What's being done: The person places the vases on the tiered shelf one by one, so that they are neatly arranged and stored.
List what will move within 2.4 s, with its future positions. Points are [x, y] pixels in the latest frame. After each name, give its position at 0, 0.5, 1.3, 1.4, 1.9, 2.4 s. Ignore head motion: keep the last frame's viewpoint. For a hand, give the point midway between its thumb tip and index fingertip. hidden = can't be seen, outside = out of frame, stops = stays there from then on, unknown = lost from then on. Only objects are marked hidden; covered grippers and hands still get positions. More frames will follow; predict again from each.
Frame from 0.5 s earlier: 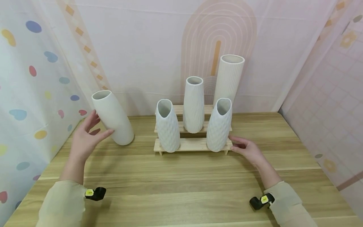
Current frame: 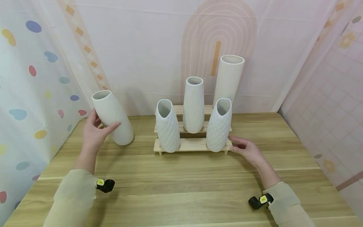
white ceramic vase: [113, 118] [114, 118] [116, 105] [117, 99] [137, 82] hidden
left hand: [104, 113] [107, 113] [109, 99] [111, 94] [131, 79] unknown

